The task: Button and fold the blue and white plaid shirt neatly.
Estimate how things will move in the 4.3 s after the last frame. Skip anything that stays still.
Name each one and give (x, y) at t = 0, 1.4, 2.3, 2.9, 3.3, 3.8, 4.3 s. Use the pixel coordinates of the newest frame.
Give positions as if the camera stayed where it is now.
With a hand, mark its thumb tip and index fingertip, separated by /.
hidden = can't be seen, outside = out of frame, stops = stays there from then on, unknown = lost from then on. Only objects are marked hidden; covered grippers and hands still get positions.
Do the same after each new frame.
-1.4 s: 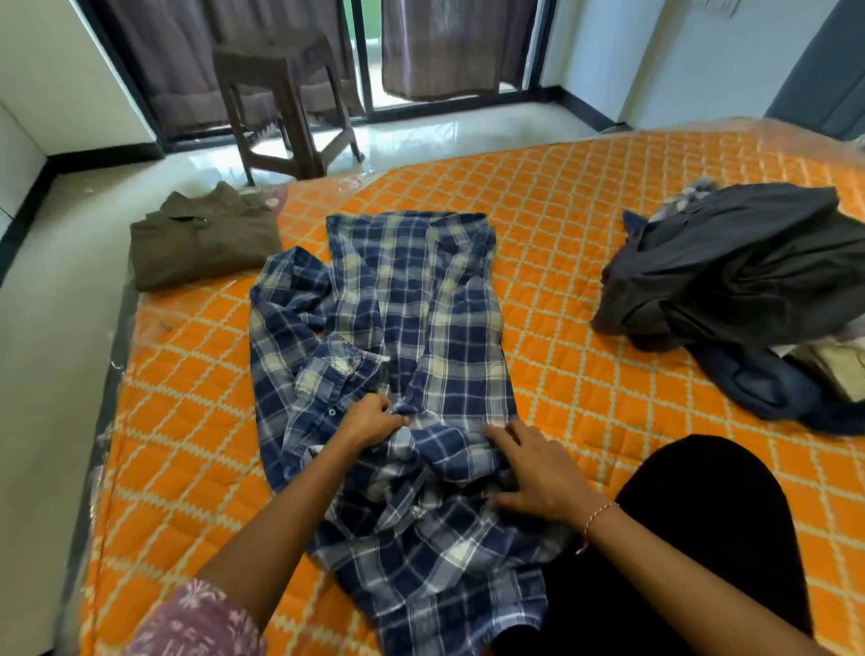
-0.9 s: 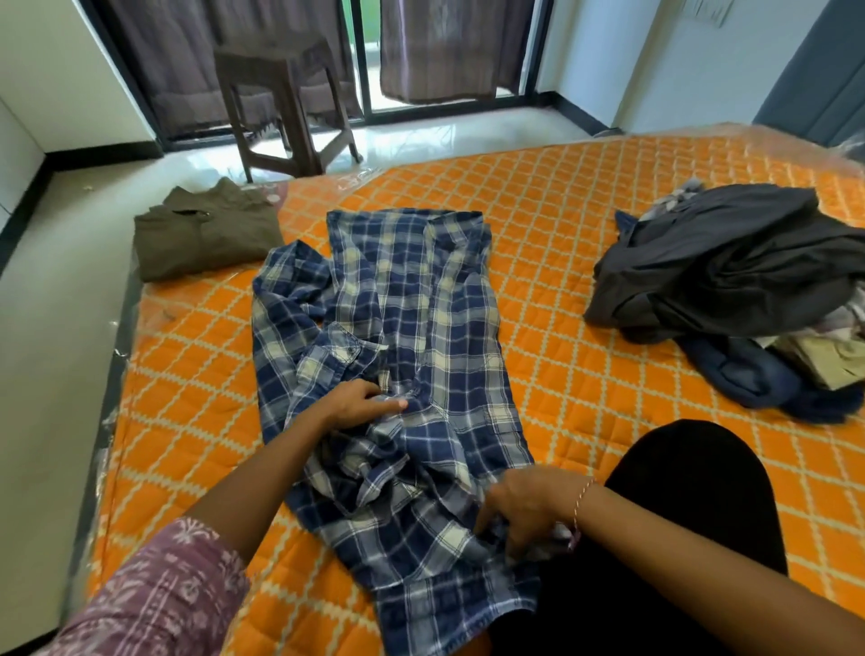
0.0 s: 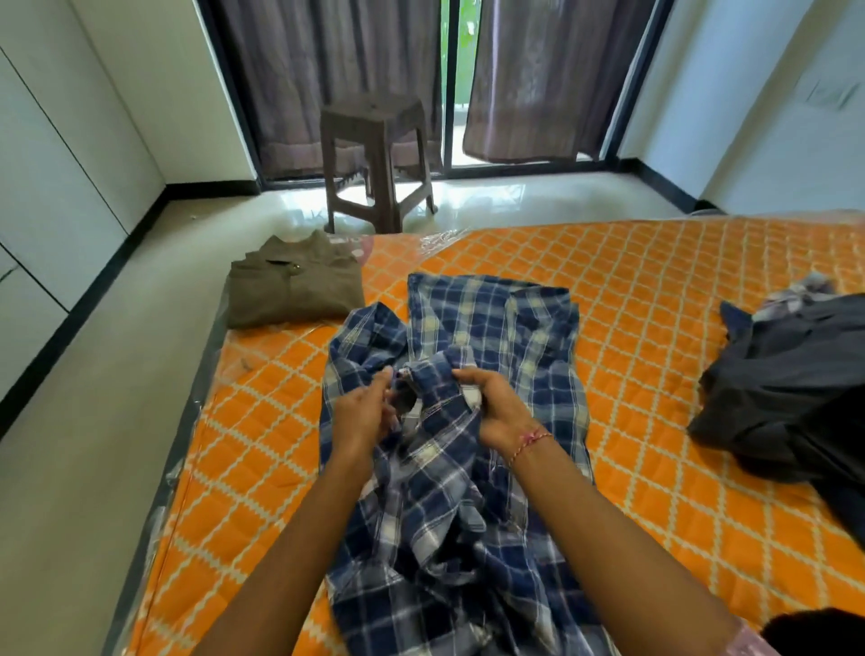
blue and white plaid shirt: (453, 453) (474, 392) (468, 396) (484, 434) (476, 447) (480, 494) (488, 528)
left hand: (395, 366)/(403, 398) (495, 301)/(493, 313) (494, 314)/(481, 318) (501, 366)/(511, 379) (500, 392)/(475, 423) (465, 449)/(443, 461) (452, 499)/(491, 465)
right hand: (447, 376)/(439, 377) (536, 306)/(537, 295) (528, 318)/(538, 308) (535, 363)/(528, 371) (543, 396)/(548, 407) (539, 539)/(567, 515) (548, 651)/(532, 591)

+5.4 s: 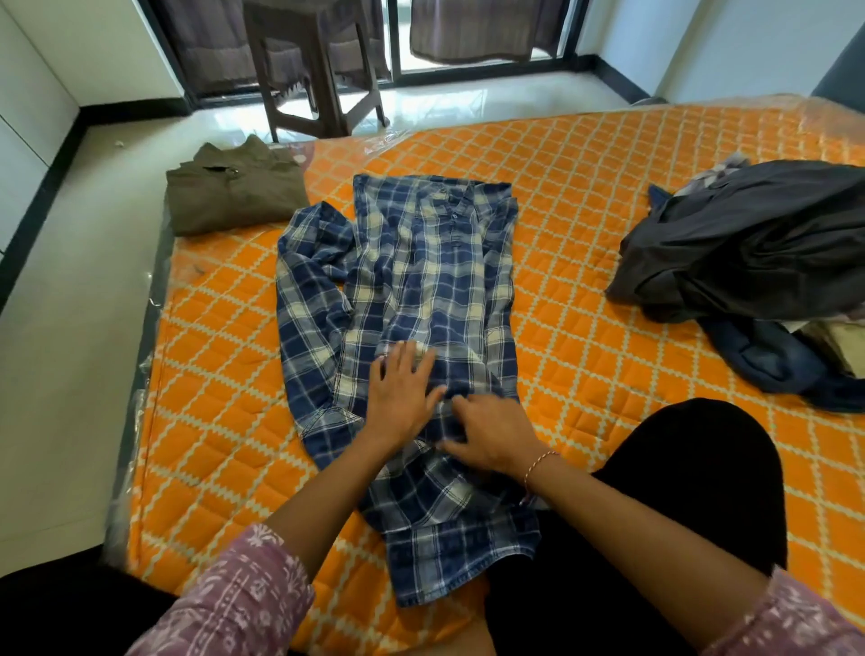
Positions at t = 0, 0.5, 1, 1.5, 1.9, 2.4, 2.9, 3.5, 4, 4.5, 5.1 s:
blue and white plaid shirt: (426, 372) (404, 360) (395, 317) (396, 331) (392, 329) (390, 313) (396, 305) (392, 290) (426, 299) (425, 324) (432, 357)
left hand: (442, 385)/(423, 349) (378, 352)/(354, 322) (313, 293)/(304, 274) (269, 292)/(258, 267) (338, 288)/(326, 269) (141, 255)/(180, 287) (355, 255)/(340, 243) (360, 220)/(366, 222) (453, 267)/(449, 247) (362, 315)/(337, 311) (333, 328)/(277, 325)
right hand: (446, 430)/(458, 409) (420, 351)/(428, 355) (372, 267)/(372, 251) (355, 279)/(350, 273) (358, 269)/(353, 276) (342, 262)/(337, 264) (347, 237)/(352, 225) (377, 205)/(369, 208) (469, 222)/(480, 210) (411, 289)/(412, 292) (428, 329)/(430, 332)

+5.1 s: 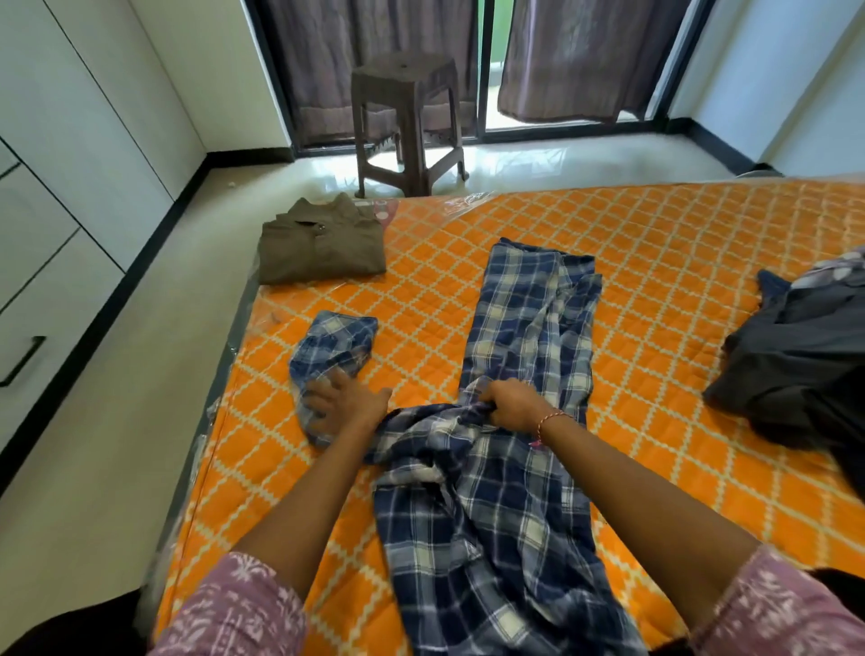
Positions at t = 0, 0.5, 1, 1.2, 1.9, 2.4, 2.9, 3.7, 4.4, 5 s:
blue and white plaid shirt: (493, 446) (510, 445) (541, 475) (532, 497) (516, 503) (517, 498) (531, 478) (575, 428) (539, 327) (524, 352)
left hand: (392, 398)/(337, 387) (532, 372)/(534, 344) (523, 462)/(531, 450) (511, 493)/(515, 453) (413, 538)/(426, 513) (453, 556)/(414, 557) (467, 461)/(444, 442) (616, 274)/(625, 277) (513, 172)/(525, 221) (510, 263)/(498, 274)
right hand: (492, 414)/(495, 419) (501, 308)/(484, 302) (710, 397)/(721, 386) (545, 494)/(546, 426) (552, 503)/(545, 499) (591, 509)/(602, 518) (625, 416)/(643, 398) (635, 300)/(616, 310) (606, 156)/(567, 175) (544, 272)/(545, 282)

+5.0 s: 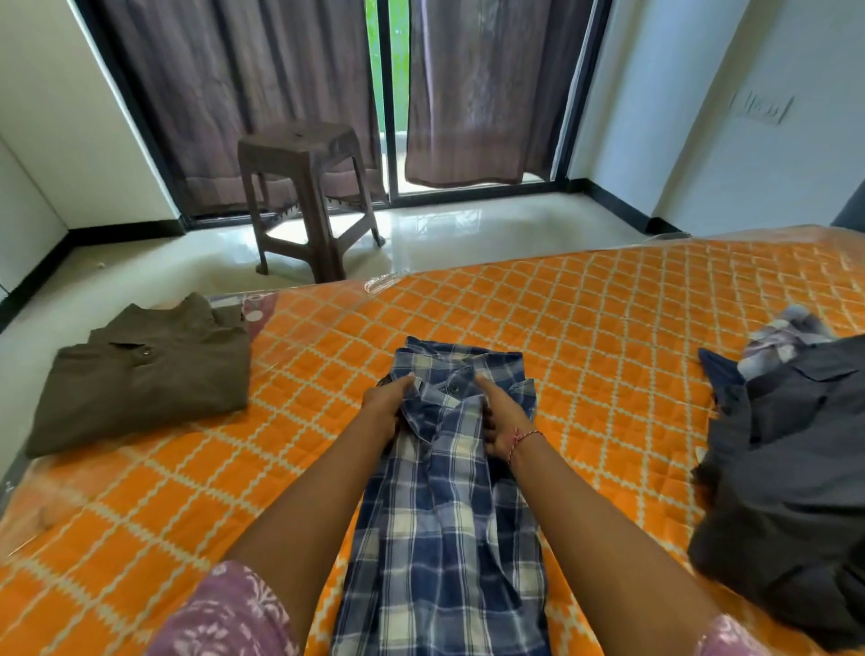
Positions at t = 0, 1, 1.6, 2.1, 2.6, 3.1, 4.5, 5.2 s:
blue and white plaid shirt: (449, 507) (448, 536) (464, 626) (463, 561) (452, 493) (450, 520) outside outside
left hand: (418, 379)/(405, 391) (437, 415)/(428, 383) (482, 592)/(433, 516) (458, 547)/(433, 481) (434, 379)/(411, 383) (415, 382)/(414, 363) outside outside
right hand: (462, 388)/(466, 402) (475, 406)/(477, 398) (517, 553)/(524, 559) (488, 493)/(535, 453) (499, 393)/(495, 401) (509, 386)/(511, 379) (475, 581)/(465, 572) outside

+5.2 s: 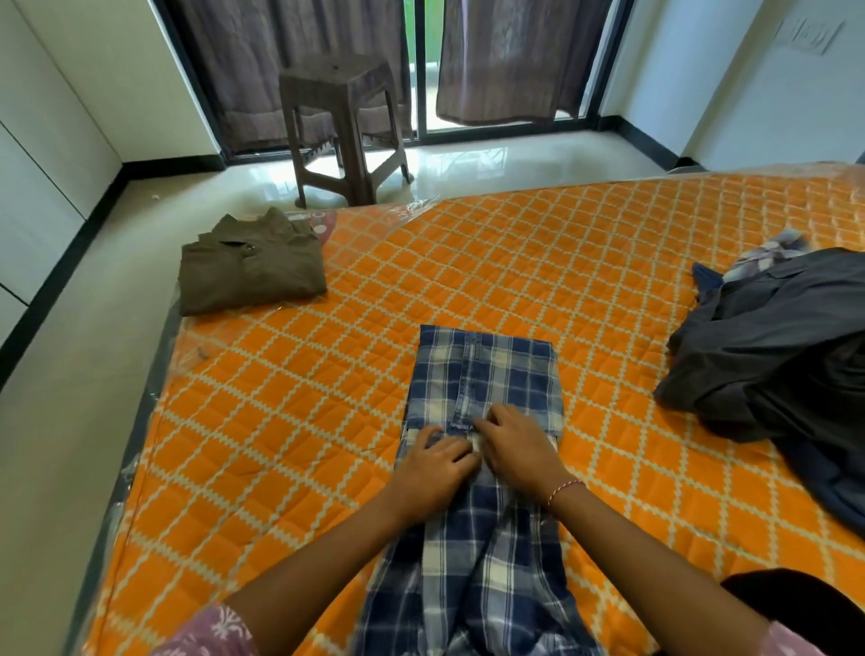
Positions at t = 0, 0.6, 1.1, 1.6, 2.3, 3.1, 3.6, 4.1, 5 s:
blue and white plaid shirt: (480, 487) (475, 551) (488, 533) (504, 474) (494, 487) (505, 488) (503, 484) (493, 491) (494, 482)
left hand: (452, 484)/(460, 477) (393, 566)/(427, 508) (442, 549)/(449, 531) (463, 454)/(452, 474) (575, 487)/(543, 434) (569, 391)/(561, 386) (540, 367)/(531, 375) (511, 371)/(498, 367) (603, 521)/(550, 462)
right hand: (490, 460)/(483, 439) (564, 646)/(497, 549) (518, 541)/(510, 533) (545, 462)/(535, 474) (601, 451)/(588, 452) (588, 403)/(569, 416) (564, 381)/(567, 416) (547, 386)/(558, 374) (597, 453)/(586, 452)

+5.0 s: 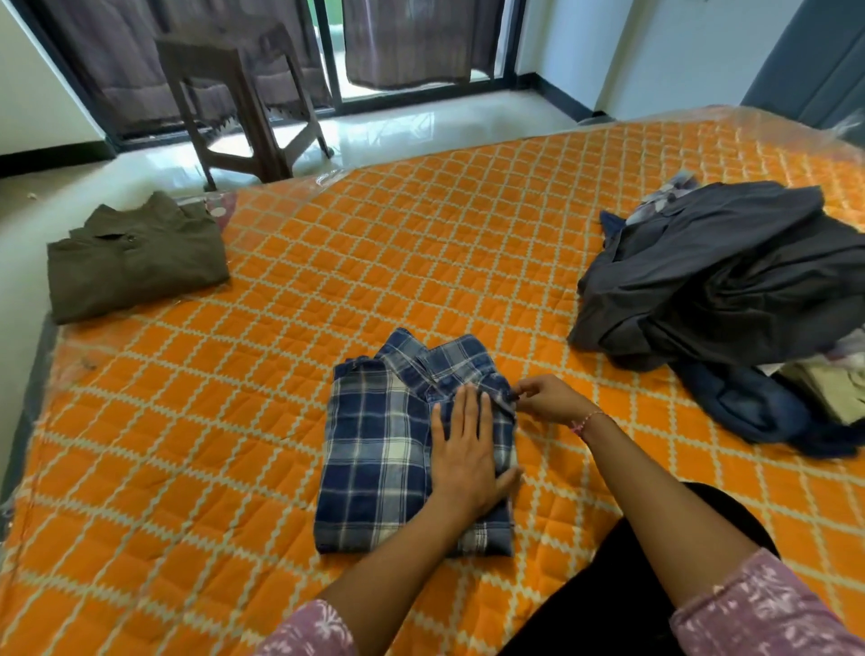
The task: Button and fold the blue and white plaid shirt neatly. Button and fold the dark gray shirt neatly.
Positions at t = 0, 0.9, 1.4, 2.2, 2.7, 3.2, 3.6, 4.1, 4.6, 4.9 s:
blue and white plaid shirt: (419, 446) (419, 448) (425, 449) (315, 400) (144, 235) (163, 262) (157, 247) (157, 247) (157, 247) hidden
left hand: (522, 464)/(474, 418) (521, 451)/(484, 395) (363, 419)/(357, 430) (227, 388)/(229, 379) (54, 209)/(56, 204) (64, 255)/(50, 250) (111, 263)/(62, 229) (231, 303)/(205, 247) (565, 266)/(545, 210) (664, 306)/(648, 258)
right hand: (517, 402)/(507, 402) (529, 375)/(519, 373) (460, 441)/(456, 440) (305, 378)/(318, 369) (130, 182)/(146, 195) (180, 224)/(189, 197) (209, 242)/(206, 208) (332, 288)/(319, 242) (643, 282)/(653, 241) (713, 291)/(708, 246)

